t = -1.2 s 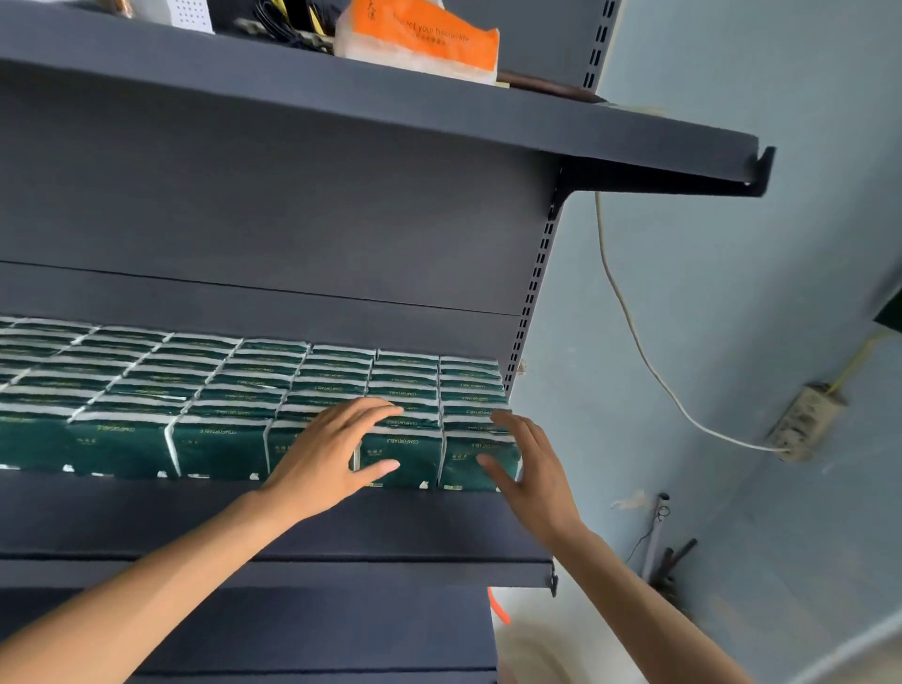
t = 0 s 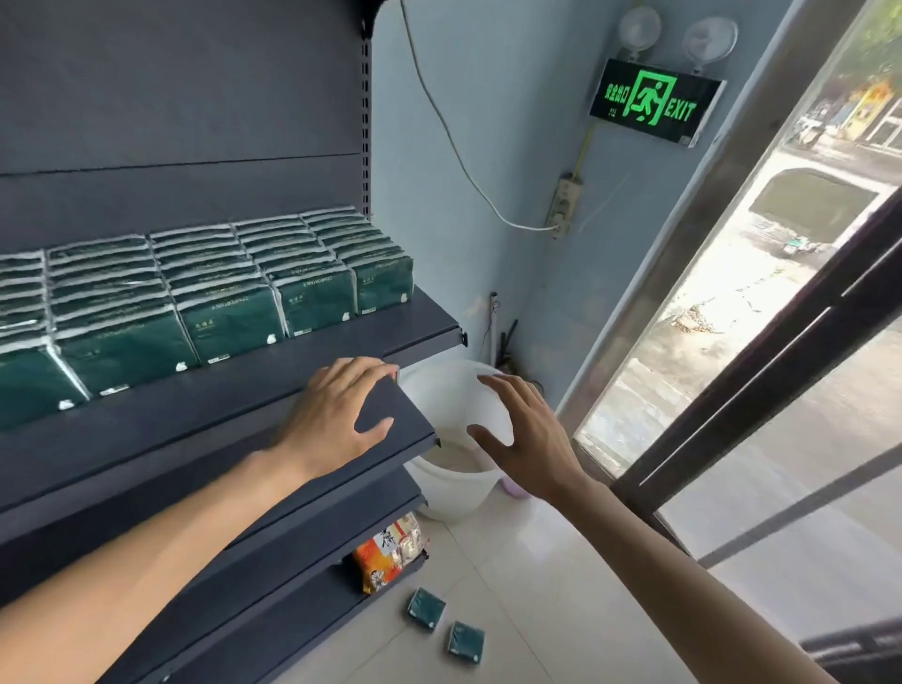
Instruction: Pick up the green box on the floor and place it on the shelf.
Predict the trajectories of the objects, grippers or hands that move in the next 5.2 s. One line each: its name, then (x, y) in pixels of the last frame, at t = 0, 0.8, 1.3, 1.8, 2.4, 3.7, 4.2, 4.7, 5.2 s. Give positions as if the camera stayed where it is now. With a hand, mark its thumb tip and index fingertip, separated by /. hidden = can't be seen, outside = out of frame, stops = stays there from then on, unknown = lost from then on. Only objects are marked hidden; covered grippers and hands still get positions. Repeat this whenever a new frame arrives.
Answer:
dark green tissue pack: (426, 608) (426, 608) (426, 608) (430, 615) (438, 638) (441, 466) (347, 377) (306, 327) (329, 315)
dark green tissue pack: (465, 642) (465, 642) (465, 642) (465, 647) (480, 661) (533, 472) (452, 381) (415, 311) (414, 290)
left hand: (390, 418)/(394, 370) (448, 577)/(451, 551) (425, 606)/(427, 592) (421, 614)/(424, 590) (429, 639)/(436, 623) (421, 486)/(428, 453) (325, 398)/(329, 364) (289, 347)/(290, 310) (311, 334)/(310, 301)
right hand: (468, 425)/(479, 377) (523, 594)/(525, 568) (482, 642)/(484, 623) (467, 665)/(477, 634) (489, 670)/(489, 652) (545, 488)/(545, 453) (470, 387)/(467, 356) (437, 317)/(426, 288) (430, 293)/(419, 268)

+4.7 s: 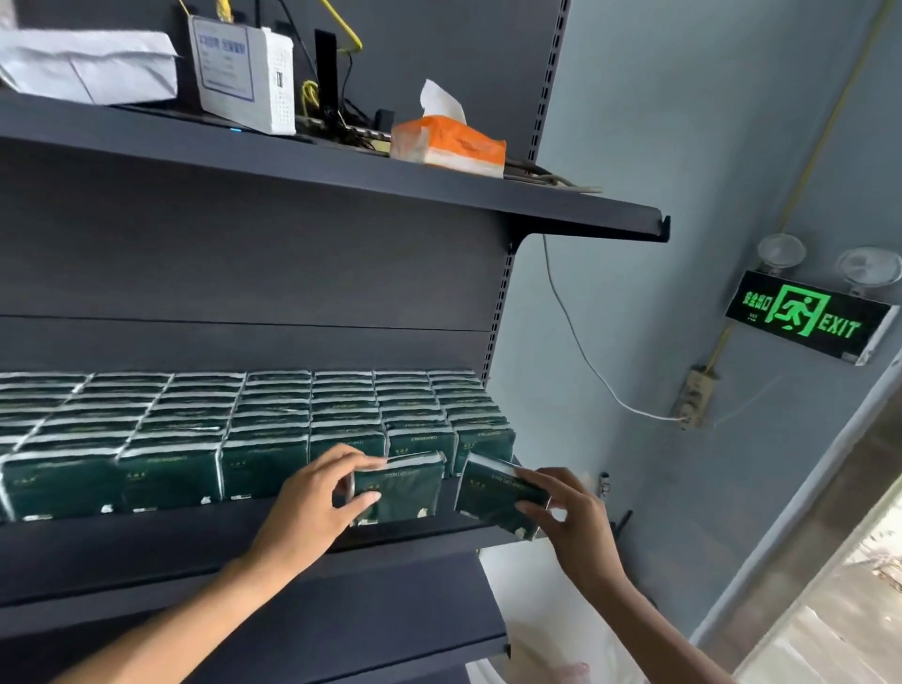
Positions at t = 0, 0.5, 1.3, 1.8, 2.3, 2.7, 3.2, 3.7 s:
dark green tissue pack: (397, 488) (429, 475) (434, 474) (430, 472) (436, 450) (435, 461) stops
dark green tissue pack: (500, 495) (512, 466) (497, 460) (494, 459) stops
left hand: (379, 503)/(389, 468) (401, 492)/(409, 460) (412, 491)/(410, 463) (402, 490)/(412, 460) (412, 466)/(419, 438) (415, 467)/(418, 444) (415, 462)/(412, 442) (414, 460)/(412, 425)
right hand: (523, 505)/(516, 474) (523, 473)/(515, 447) (507, 464)/(498, 443) (503, 467)/(498, 440) (501, 465)/(496, 438) (501, 465)/(496, 438) (500, 464)/(495, 437) (496, 465)/(491, 432)

